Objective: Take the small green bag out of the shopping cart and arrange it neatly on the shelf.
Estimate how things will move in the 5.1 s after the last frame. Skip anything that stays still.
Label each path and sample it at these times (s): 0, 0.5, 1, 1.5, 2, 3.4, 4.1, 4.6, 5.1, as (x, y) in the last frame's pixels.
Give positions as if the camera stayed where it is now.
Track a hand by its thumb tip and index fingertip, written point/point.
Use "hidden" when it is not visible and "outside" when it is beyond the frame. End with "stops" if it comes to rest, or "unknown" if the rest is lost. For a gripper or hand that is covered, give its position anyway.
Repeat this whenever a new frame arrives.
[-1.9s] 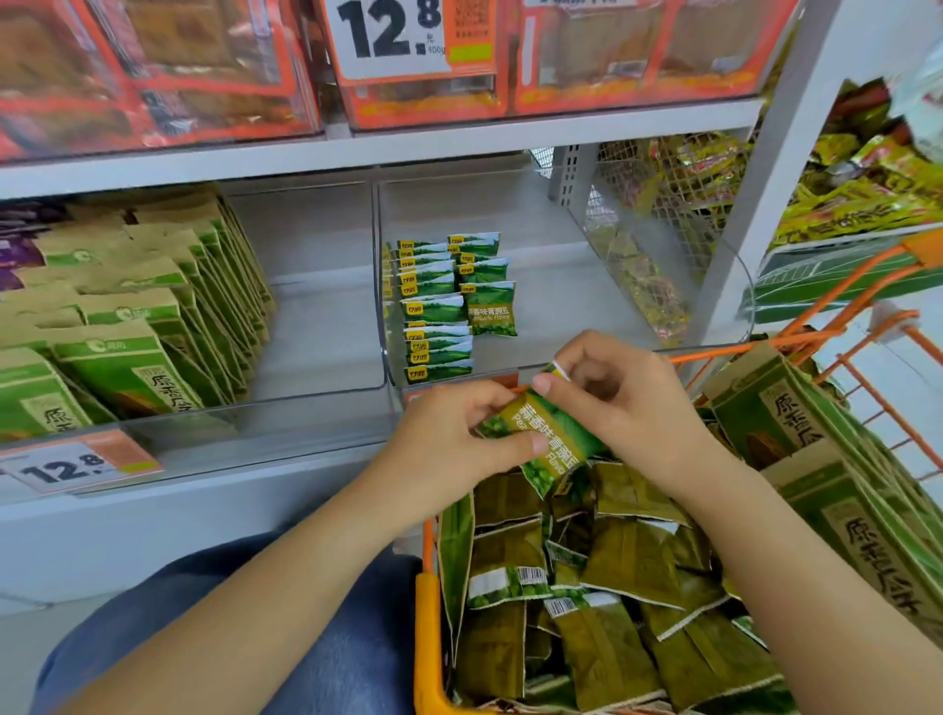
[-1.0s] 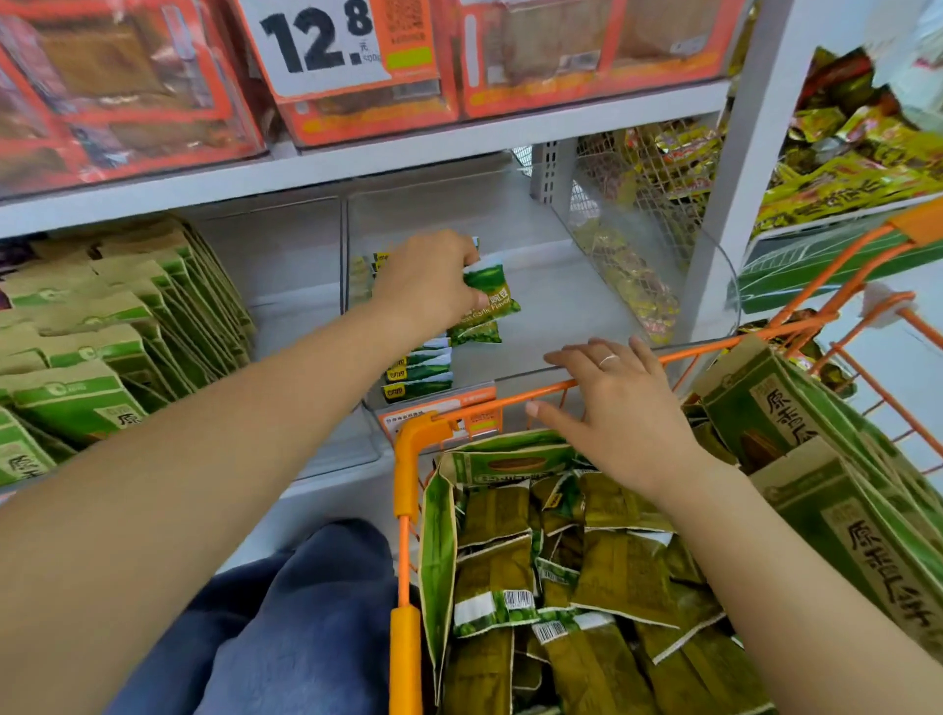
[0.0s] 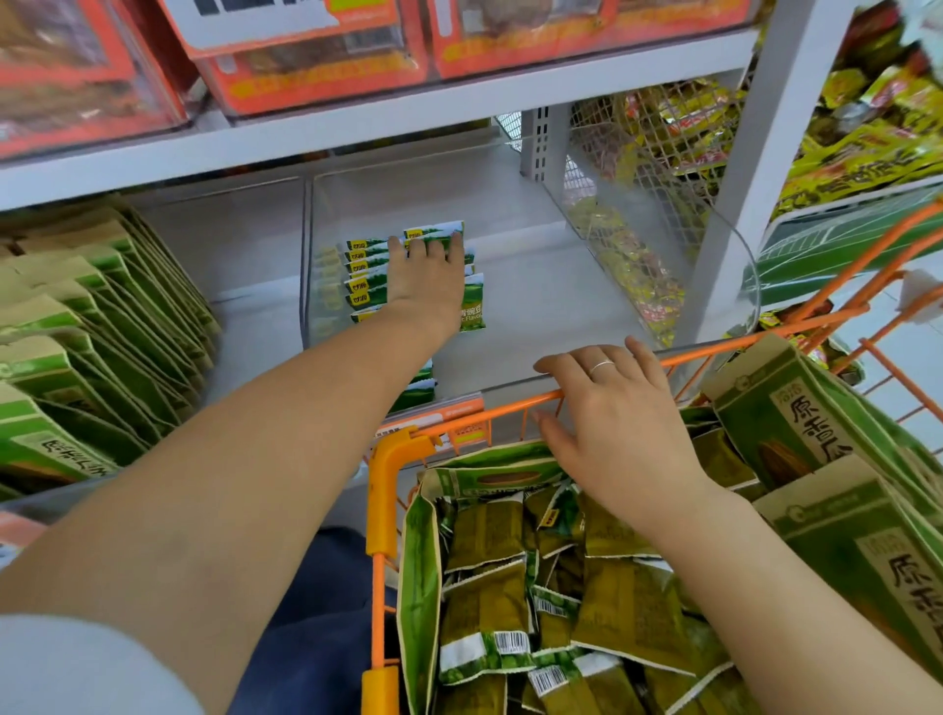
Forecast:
small green snack bag: (463, 259) (453, 262) (441, 266) stops
small green snack bag: hidden hidden hidden (520, 509) (472, 422) (436, 335) stops
small green snack bag: hidden hidden hidden hidden hidden (560, 568) (503, 432) (481, 320) (466, 344)
left hand: (446, 322)/(449, 234) (455, 335)/(482, 222) (505, 391)/(510, 358) (522, 462)/(519, 416) (506, 428)/(480, 399) (515, 430)/(538, 427) (504, 438)/(479, 367) (474, 318)/(465, 288) (475, 314)/(451, 282)
right hand: (542, 415)/(548, 372) (544, 416)/(544, 372) (547, 567)/(554, 482) (522, 494)/(499, 464) (505, 412)/(503, 383) (547, 548)/(526, 543) (509, 451)/(513, 435) (538, 410)/(548, 349) (509, 419)/(530, 425)

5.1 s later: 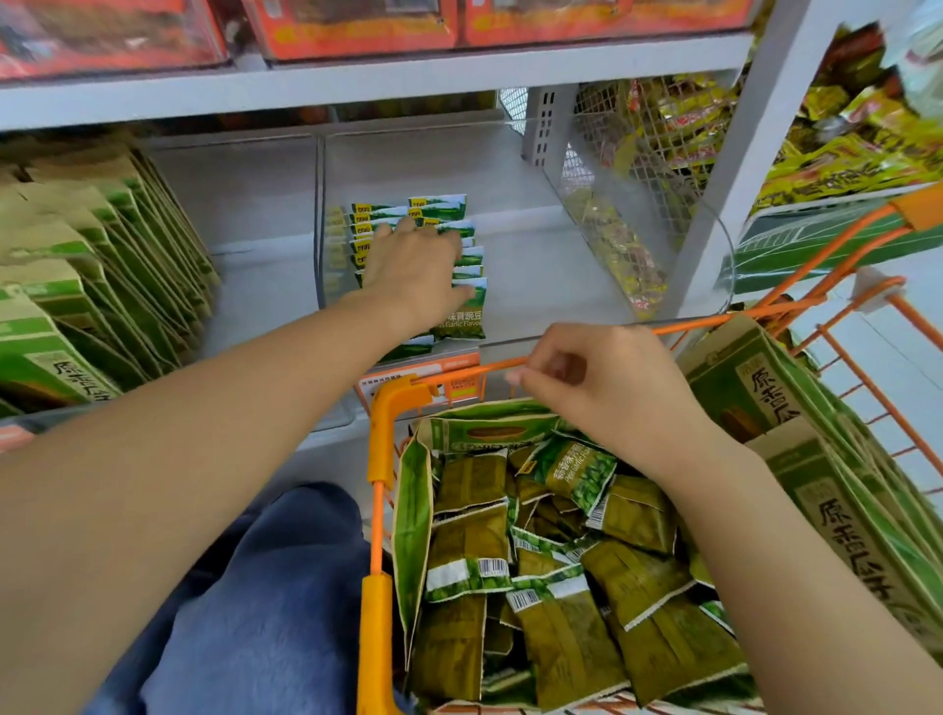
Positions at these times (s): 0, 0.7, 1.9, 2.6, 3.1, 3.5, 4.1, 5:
small green snack bag: (464, 308) (451, 289) stops
small green snack bag: (575, 470) (560, 482) (477, 310) (472, 314) (465, 303) stops
small green snack bag: (469, 553) (469, 553) (469, 553) (469, 553) (472, 534) (487, 449) (467, 396) (485, 300)
left hand: (474, 280)/(454, 249) (471, 409)/(493, 405) (473, 325)/(460, 320) (474, 312)/(446, 288) (473, 381)/(492, 378) (476, 442)/(480, 424) (480, 405)/(457, 343) (495, 305)/(466, 278)
right hand: (505, 369)/(523, 376) (557, 524)/(549, 443) (511, 349)/(521, 318) (531, 359)/(536, 316) (495, 541)/(455, 506) (477, 428)/(468, 437) (489, 411)/(462, 384) (528, 365)/(537, 323)

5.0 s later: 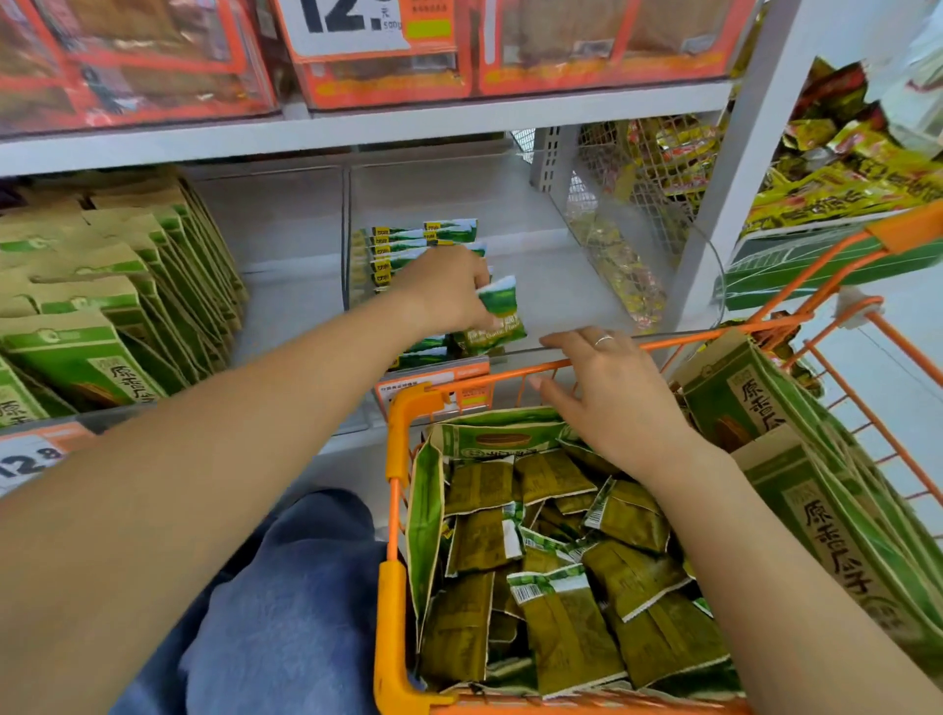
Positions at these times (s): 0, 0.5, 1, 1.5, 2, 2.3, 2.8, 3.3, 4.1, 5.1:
small green snack bag: (494, 315) (485, 333) (462, 334) stops
small green snack bag: (480, 485) (480, 485) (479, 486) (492, 458) (486, 360) (484, 319) (492, 345) (469, 342) stops
small green snack bag: (553, 476) (553, 476) (553, 476) (553, 476) (553, 476) (553, 476) (553, 476) (553, 476) (514, 450) (491, 367)
left hand: (503, 320)/(477, 295) (481, 344)/(459, 321) (480, 383)/(486, 388) (465, 441)/(476, 413) (486, 353)/(476, 346) (488, 314)/(470, 300) (481, 345)/(472, 336) (482, 320)/(467, 311) (506, 435)/(506, 406) (463, 346)/(473, 349)
right hand: (532, 374)/(541, 336) (533, 375)/(539, 329) (516, 477)/(474, 458) (500, 416)/(505, 435) (531, 336)/(525, 321) (551, 357)/(554, 330) (546, 359)/(545, 326) (510, 411)/(513, 413) (507, 437)/(505, 430) (563, 349)/(572, 329)

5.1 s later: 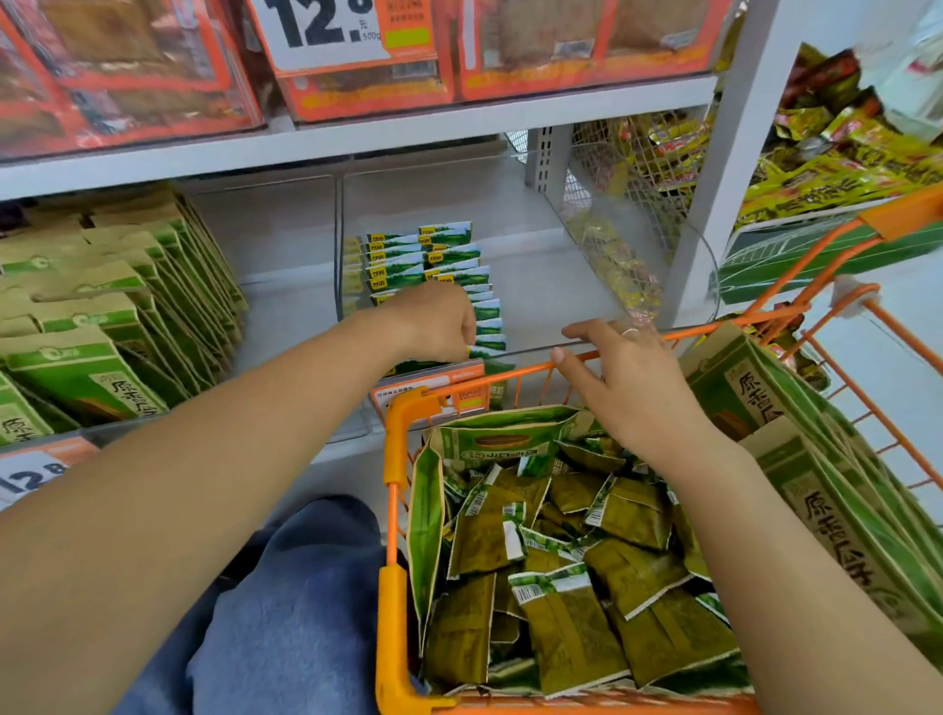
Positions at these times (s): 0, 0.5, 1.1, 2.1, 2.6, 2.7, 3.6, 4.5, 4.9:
small green snack bag: (488, 369) (484, 350) stops
small green snack bag: (485, 538) (485, 538) (484, 542) (490, 508) (477, 394) (479, 398) (492, 364) (491, 370) (491, 373)
small green snack bag: (516, 494) (516, 494) (516, 494) (516, 494) (516, 494) (516, 494) (516, 494) (516, 494) (492, 505)
left hand: (459, 348)/(470, 351) (452, 336)/(453, 345) (484, 385)/(482, 398) (468, 501)/(470, 495) (481, 421)/(483, 413) (480, 410)/(486, 396) (463, 350)/(455, 353) (492, 363)/(500, 371) (475, 451)/(491, 452)
right hand: (557, 348)/(566, 327) (554, 352)/(559, 328) (504, 573)/(458, 517) (477, 545)/(500, 511) (487, 412)/(480, 380) (483, 428)/(476, 390) (547, 364)/(548, 333) (499, 467)/(496, 454) (488, 526)/(481, 455)

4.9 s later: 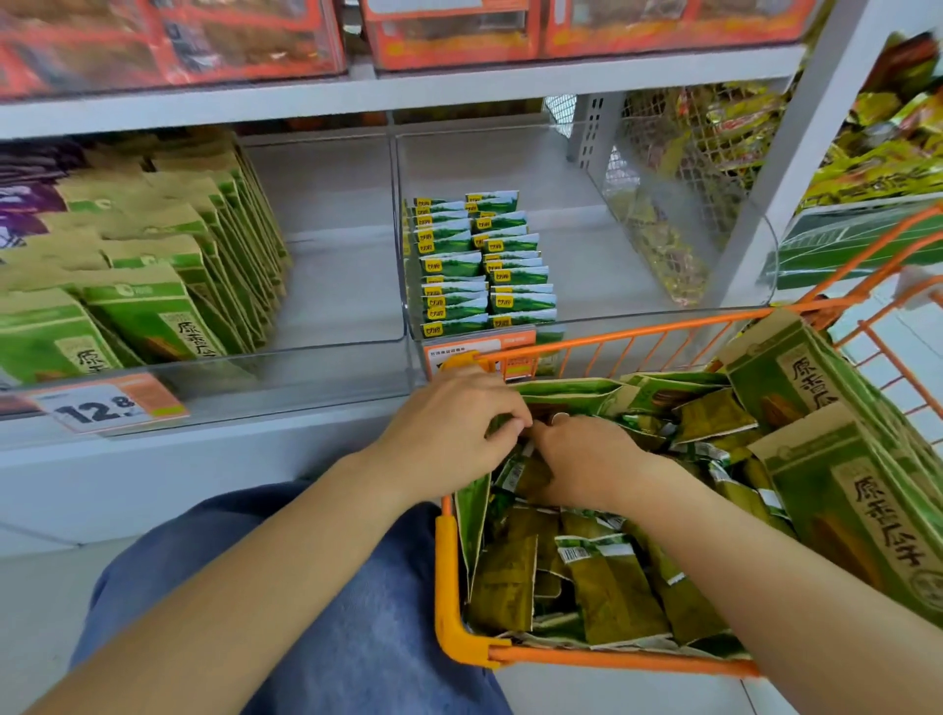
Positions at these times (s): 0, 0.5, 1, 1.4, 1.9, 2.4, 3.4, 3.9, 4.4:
small green snack bag: (528, 472) (577, 394) (597, 262) (582, 225) (538, 222) (548, 212) (535, 200) stops
small green snack bag: (611, 588) (611, 588) (611, 588) hidden hidden hidden (599, 567) (550, 470) (500, 370)
left hand: (525, 415)/(538, 417) (549, 397)/(572, 341) (486, 266)/(488, 226) (440, 260)/(403, 201) (440, 272)/(405, 204) (441, 274)/(407, 203) (498, 358)/(523, 364) (521, 384)/(537, 361) (495, 370)/(503, 330)
right hand: (525, 490)/(519, 423) (567, 335)/(524, 371) (591, 262)/(587, 261) (575, 217)/(597, 226) (529, 205)/(539, 216) (543, 200)/(572, 198) (559, 591)/(558, 513) (564, 424)/(575, 427) (510, 386)/(526, 339)

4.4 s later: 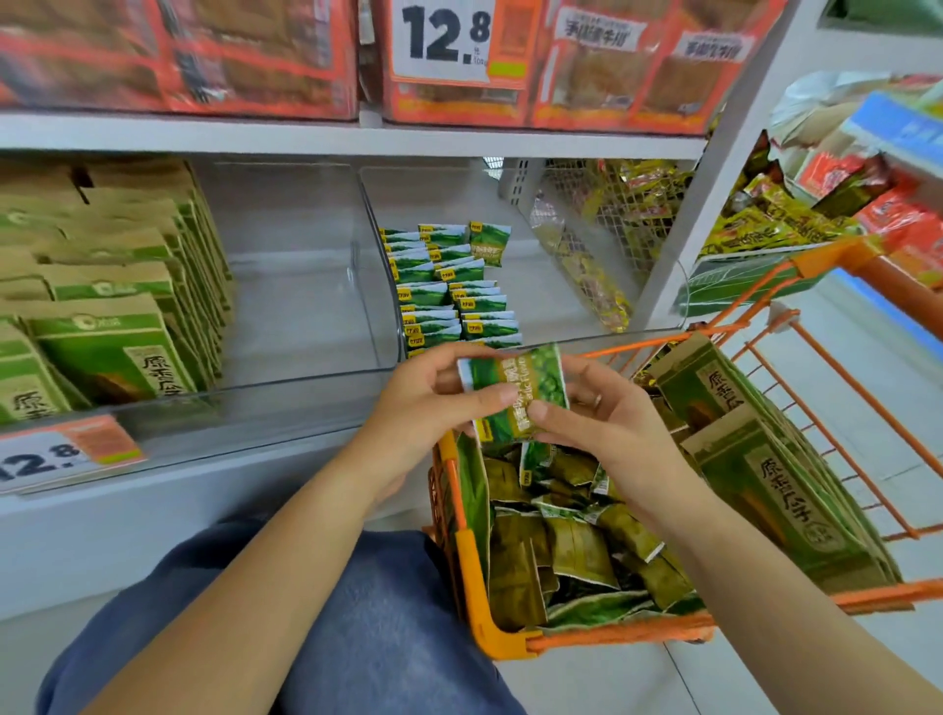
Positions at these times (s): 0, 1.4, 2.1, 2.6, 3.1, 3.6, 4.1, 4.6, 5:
small green snack bag: (514, 394) (489, 248) (485, 241) stops
small green snack bag: (578, 543) (578, 543) (578, 543) (571, 536) (561, 434) (536, 260) (501, 259) (491, 255) (489, 255)
left hand: (514, 394)/(510, 358) (415, 264)/(394, 233) (500, 338)/(513, 332) (507, 409)/(524, 411) (557, 434)/(550, 434) (415, 283)/(378, 241) (429, 289)/(393, 240) stops
right hand: (524, 407)/(528, 365) (486, 264)/(500, 253) (540, 302)/(532, 303) (565, 548)/(551, 504) (559, 393)/(554, 407) (527, 262)/(545, 276) (491, 276)/(497, 274) (489, 277)/(489, 261) (485, 273)/(489, 268)

